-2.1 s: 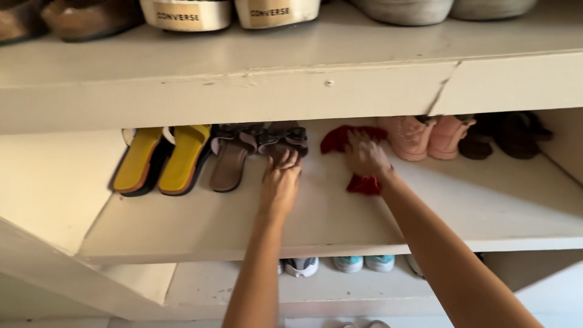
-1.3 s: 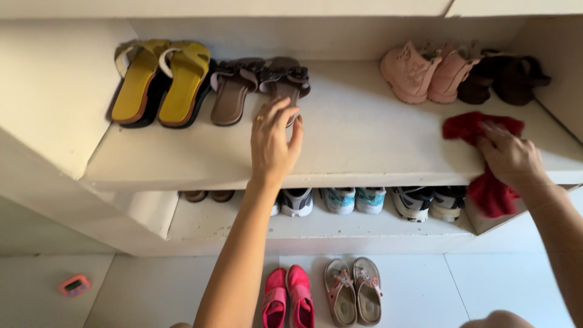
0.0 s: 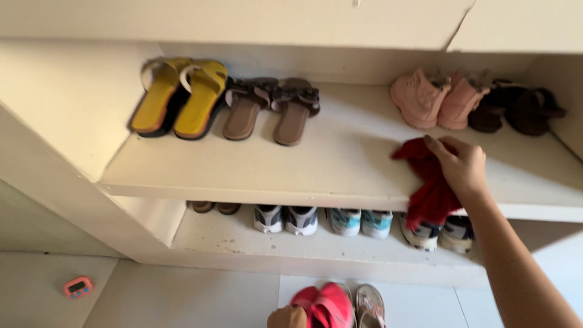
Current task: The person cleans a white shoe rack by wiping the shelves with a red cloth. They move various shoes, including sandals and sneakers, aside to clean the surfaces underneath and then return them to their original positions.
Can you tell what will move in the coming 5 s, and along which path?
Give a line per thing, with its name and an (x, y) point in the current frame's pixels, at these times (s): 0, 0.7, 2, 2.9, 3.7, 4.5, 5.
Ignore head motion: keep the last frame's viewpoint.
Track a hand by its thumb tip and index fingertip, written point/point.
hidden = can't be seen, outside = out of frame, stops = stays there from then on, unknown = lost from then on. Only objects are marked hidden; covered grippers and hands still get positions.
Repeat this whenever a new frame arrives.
red cloth: (430, 180) (431, 178) (432, 174) (467, 166) (229, 157) (356, 182) (485, 174)
pair of bright pink sneakers: (323, 307) (348, 110) (356, 91) (370, 103) stops
left hand: (302, 322)/(298, 321) (380, 98)/(367, 109) (390, 112)/(358, 65) (278, 132)/(244, 106) (210, 136)/(192, 105) (212, 143)/(190, 115) (209, 147)/(186, 121)
right hand: (427, 137)/(432, 140) (441, 133)/(436, 139) (435, 129)/(432, 134) (452, 154)/(456, 150) (223, 170)/(220, 164) (341, 176)/(348, 156) (471, 195)/(489, 186)

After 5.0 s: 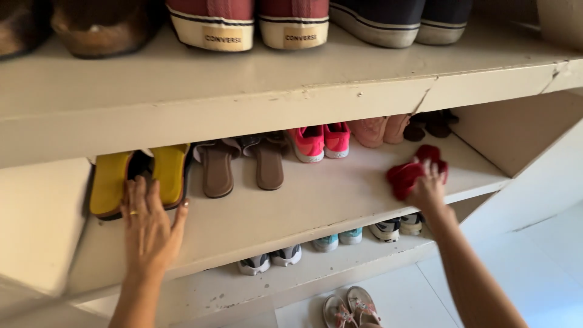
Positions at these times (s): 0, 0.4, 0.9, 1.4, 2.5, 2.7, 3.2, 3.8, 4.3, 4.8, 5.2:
red cloth: (414, 173) (280, 215) (292, 216) (103, 305) (239, 213) (167, 225) (222, 225) (217, 258) (82, 291) hidden outside
left hand: (184, 203)/(151, 180) (194, 201)/(166, 175) (163, 201)/(140, 175) (55, 218)/(40, 192) (136, 204)/(120, 188) (142, 205)/(125, 186) (148, 212)/(125, 193) (171, 243)/(176, 248) outside/(46, 247) outside outside
right hand: (409, 192)/(419, 182) (270, 226)/(283, 201) (284, 228)/(295, 203) (93, 287)/(87, 265) (239, 242)/(239, 207) (154, 254)/(159, 226) (233, 236)/(230, 228) (223, 217)/(218, 228) (213, 215)/(219, 203) (144, 242)/(146, 221) outside

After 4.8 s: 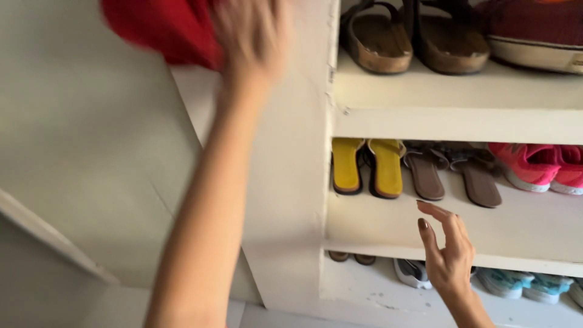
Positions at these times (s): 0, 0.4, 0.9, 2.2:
red cloth: (169, 27) (255, 171) (259, 106) (412, 108)
left hand: (284, 23)/outside (317, 97)/(312, 62) (309, 162)/(312, 131) (343, 33)/outside
right hand: (423, 222)/(425, 206) (284, 209)/(278, 189) (228, 154)/(233, 86) (414, 99)/(426, 93)

